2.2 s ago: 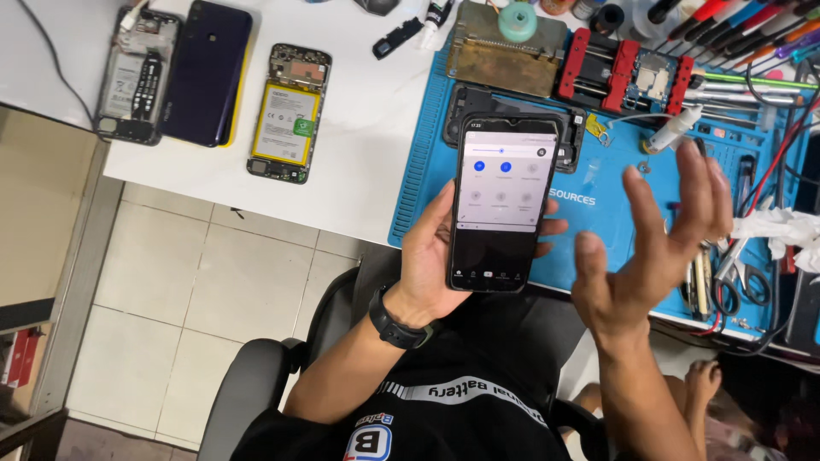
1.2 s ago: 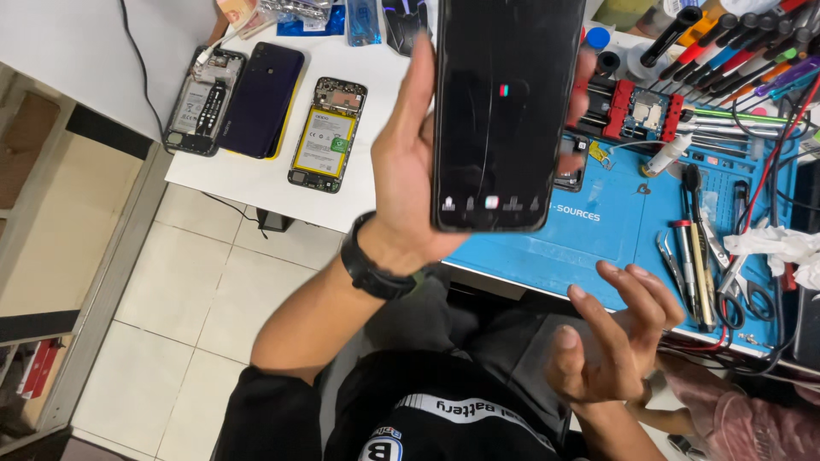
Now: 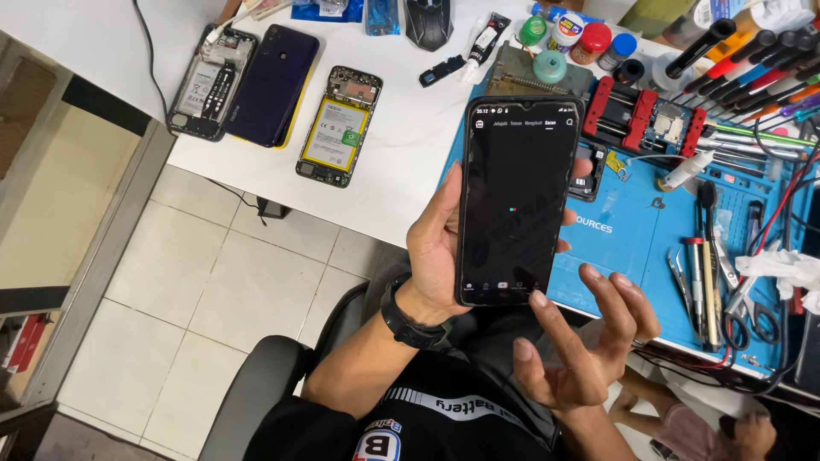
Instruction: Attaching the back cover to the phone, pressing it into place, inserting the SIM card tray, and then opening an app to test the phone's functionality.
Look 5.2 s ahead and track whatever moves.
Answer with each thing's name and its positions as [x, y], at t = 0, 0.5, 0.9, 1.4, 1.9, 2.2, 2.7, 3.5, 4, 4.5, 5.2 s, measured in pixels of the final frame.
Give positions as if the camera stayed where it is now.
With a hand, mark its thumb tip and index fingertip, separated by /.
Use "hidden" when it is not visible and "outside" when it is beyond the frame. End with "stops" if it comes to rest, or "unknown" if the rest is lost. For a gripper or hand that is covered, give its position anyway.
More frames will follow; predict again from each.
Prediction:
black smartphone: [515, 202] [530, 229] [526, 225] [539, 231] [525, 231] [520, 229] [518, 231] [516, 217] [521, 220] [526, 222] [514, 220]
left hand: [457, 170]/[560, 156] [477, 199]/[564, 206] [474, 192]/[571, 185] [484, 202]/[569, 190] [470, 197]/[569, 184] [465, 195]/[567, 183] [462, 199]/[560, 184] [458, 206]/[527, 192] [465, 192]/[562, 180] [470, 202]/[561, 184] [460, 193]/[550, 174]
right hand: [529, 349]/[535, 304] [596, 279]/[605, 165] [654, 346]/[574, 288] [553, 303]/[573, 212] [640, 307]/[624, 240] [578, 321]/[574, 260] [564, 323]/[569, 241] [467, 348]/[473, 269] [545, 367]/[549, 309] [508, 328]/[539, 262] [547, 348]/[565, 298]

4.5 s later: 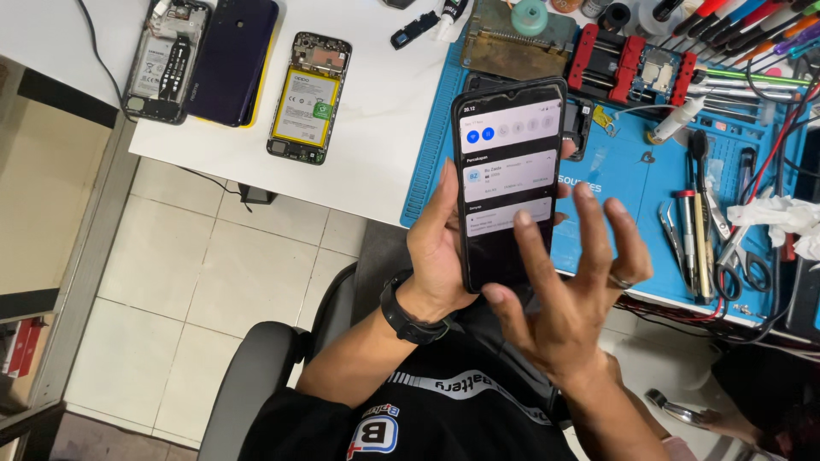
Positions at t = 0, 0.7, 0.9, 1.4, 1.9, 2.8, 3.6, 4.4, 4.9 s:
black smartphone: [507, 186] [495, 184] [512, 194] [503, 196] [514, 193] [507, 191] [508, 191] [506, 191] [521, 216]
left hand: [447, 168]/[543, 142] [435, 159]/[530, 131] [452, 163]/[548, 145] [447, 166]/[540, 147] [457, 159]/[554, 144] [451, 158]/[549, 141] [451, 157]/[549, 143] [451, 158]/[544, 138] [472, 180]/[565, 170]
right hand: [494, 297]/[523, 226] [535, 314]/[552, 262] [520, 317]/[518, 258] [612, 242]/[612, 202] [511, 349]/[507, 300] [547, 353]/[542, 298] [528, 347]/[522, 297] [548, 341]/[550, 288] [611, 206]/[665, 91]

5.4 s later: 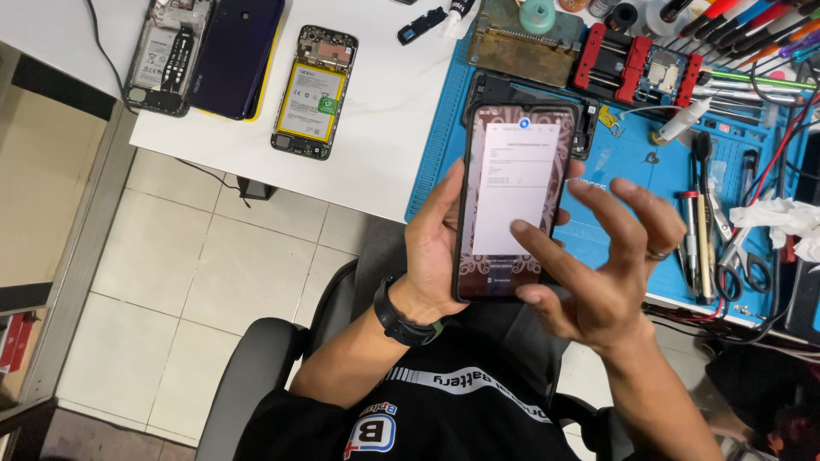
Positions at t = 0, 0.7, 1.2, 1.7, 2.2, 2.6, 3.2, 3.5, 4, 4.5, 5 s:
black smartphone: [512, 202] [523, 215] [506, 206] [510, 213] [500, 204] [509, 212] [498, 201] [509, 212] [495, 195] [509, 198] [503, 198]
left hand: [458, 167]/[550, 155] [476, 176]/[569, 164] [454, 168]/[547, 154] [459, 174]/[551, 161] [451, 165]/[544, 154] [459, 175]/[540, 173] [448, 161]/[543, 151] [457, 176]/[527, 169] [436, 168]/[524, 141] [453, 174]/[539, 151] [446, 164]/[544, 143]
right hand: [531, 305]/[518, 235] [589, 262]/[612, 147] [522, 378]/[502, 300] [587, 218]/[609, 95] [491, 401]/[473, 325] [560, 201]/[564, 114] [537, 440]/[484, 360] [545, 230]/[545, 151] [554, 285]/[545, 244] [506, 274]/[496, 232] [555, 317]/[538, 277]

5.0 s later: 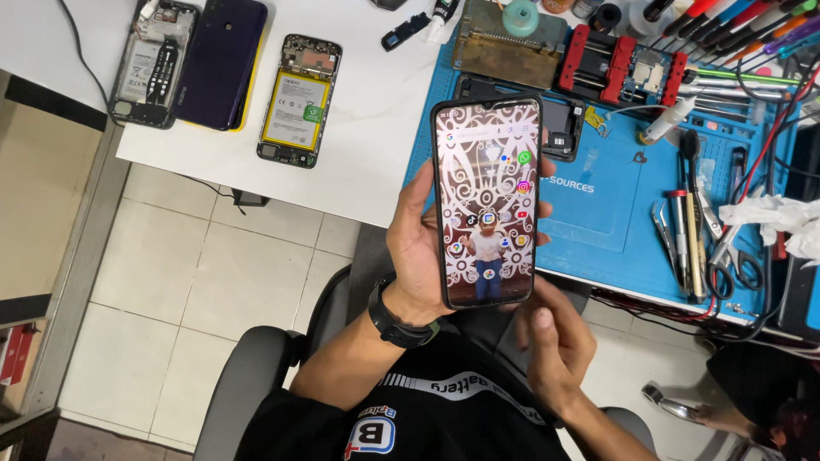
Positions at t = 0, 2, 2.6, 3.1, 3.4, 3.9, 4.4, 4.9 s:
black smartphone: [487, 204] [500, 82] [468, 170] [465, 179] [451, 184] [513, 200] [487, 211] [493, 210]
left hand: [429, 171]/[526, 148] outside/[612, 18] [400, 111]/[530, 100] [403, 127]/[520, 117] [387, 137]/[499, 121] [495, 204]/[496, 133] [453, 249]/[452, 174] [462, 246]/[452, 153]
right hand: [545, 321]/[528, 280] [680, 239]/[664, 222] [606, 170]/[632, 122] [604, 172]/[614, 128] [603, 174]/[619, 128] [605, 171]/[605, 109] [595, 161]/[587, 118] [611, 167]/[606, 123]

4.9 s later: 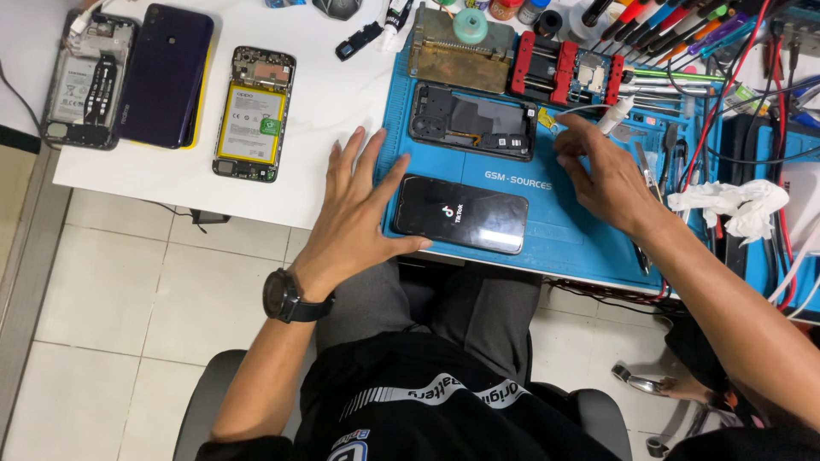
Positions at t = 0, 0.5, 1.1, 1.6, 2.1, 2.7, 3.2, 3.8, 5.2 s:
small scrap of tape: hidden hidden hidden [558, 167] [423, 324] [318, 320] [319, 317] [353, 288] hidden
left hand: [433, 252]/[416, 162] [506, 310]/[509, 274] [432, 346]/[434, 336] [411, 334]/[414, 321] [421, 338]/[421, 312] [318, 318]/[316, 311] [321, 316]/[330, 321] [341, 318]/[326, 295] [286, 169]/[301, 164]
right hand: [568, 166]/[560, 125] [568, 176]/[553, 147] [494, 304]/[501, 278] [563, 178]/[569, 146] [443, 340]/[433, 315] [317, 340]/[320, 334] [324, 340]/[317, 325] [349, 301]/[348, 279] [496, 297]/[523, 225]

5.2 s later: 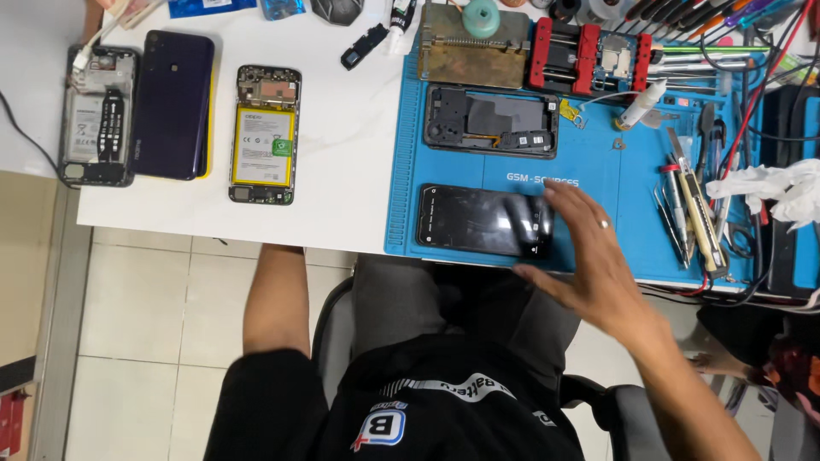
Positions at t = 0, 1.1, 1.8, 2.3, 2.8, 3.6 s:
black smartphone: [486, 222] [559, 174] [565, 153] [567, 159] [572, 168] [560, 172]
left hand: [294, 167]/[309, 161] [489, 172]/[580, 136] [513, 147]/[575, 121] [514, 152]/[576, 132] [519, 160]/[578, 144] [506, 160]/[567, 153]
right hand: [519, 282]/[543, 205] [620, 283]/[690, 225] [621, 183]/[598, 191] [605, 184]/[590, 194] stops

